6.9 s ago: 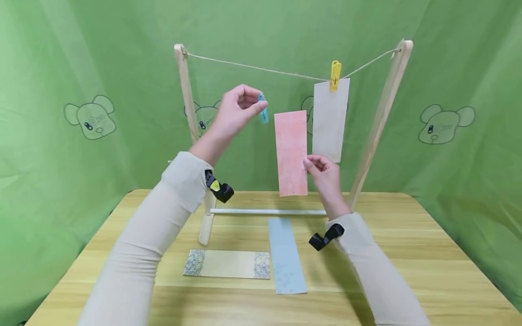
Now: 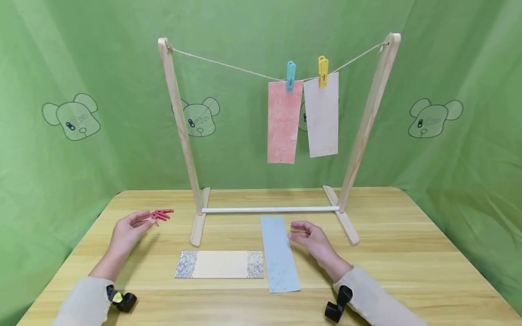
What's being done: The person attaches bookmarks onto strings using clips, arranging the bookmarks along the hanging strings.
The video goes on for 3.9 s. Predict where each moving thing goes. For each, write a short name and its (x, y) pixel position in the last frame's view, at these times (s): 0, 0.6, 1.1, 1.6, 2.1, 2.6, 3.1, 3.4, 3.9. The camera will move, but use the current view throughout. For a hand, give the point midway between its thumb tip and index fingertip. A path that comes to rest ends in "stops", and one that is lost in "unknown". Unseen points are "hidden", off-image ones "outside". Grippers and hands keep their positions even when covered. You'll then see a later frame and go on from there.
light blue bookmark: (280, 254) (279, 253) (279, 254) (279, 254) (284, 253) (279, 254) (283, 257) (285, 255) (281, 237)
red clip: (160, 216) (160, 216) (160, 214) (158, 214) (155, 217) (156, 217) (147, 214) (147, 205) (164, 196)
left hand: (167, 215) (171, 220) (174, 217) (174, 214) (172, 216) (172, 220) (166, 211) (161, 201) (175, 191)
right hand: (302, 229) (299, 236) (295, 237) (293, 243) (299, 245) (303, 251) (309, 248) (311, 245) (309, 232)

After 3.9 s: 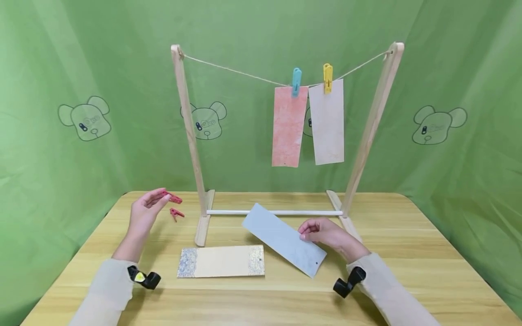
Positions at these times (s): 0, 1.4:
light blue bookmark: (285, 239) (260, 171)
red clip: (171, 197) (221, 137)
left hand: (182, 192) (233, 130)
right hand: (312, 235) (290, 184)

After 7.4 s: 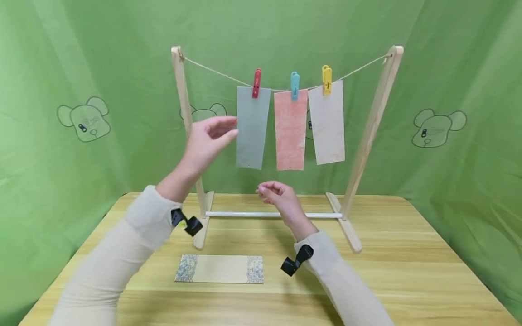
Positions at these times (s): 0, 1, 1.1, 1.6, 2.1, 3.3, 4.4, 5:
cream bookmark with patterned ends: (219, 269) (219, 269) (219, 269) (219, 269) (221, 266) (221, 269) (238, 240) (243, 201)
red clip: hidden (176, 215) (176, 215) (176, 214) (177, 213) (174, 211) (167, 185) (185, 164)

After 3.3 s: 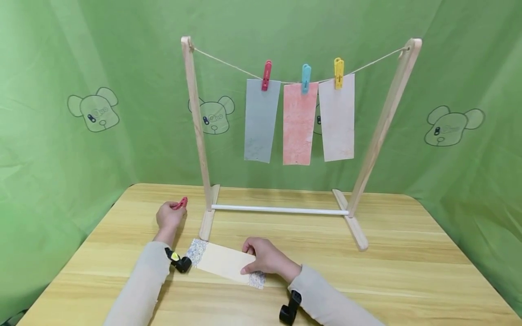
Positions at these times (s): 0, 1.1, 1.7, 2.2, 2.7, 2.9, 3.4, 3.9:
cream bookmark with patterned ends: (226, 263) (243, 234) (249, 196) (247, 182) (239, 168) (238, 162) (236, 154) (233, 144)
red clip: (180, 204) (174, 178) (193, 157) (209, 138) (219, 108) (222, 101) (228, 76) (235, 57)
left hand: (196, 206) (186, 174) (203, 149) (221, 127) (232, 97) (235, 88) (242, 62) (250, 41)
right hand: (256, 261) (276, 233) (280, 202) (278, 190) (270, 178) (270, 174) (268, 166) (264, 160)

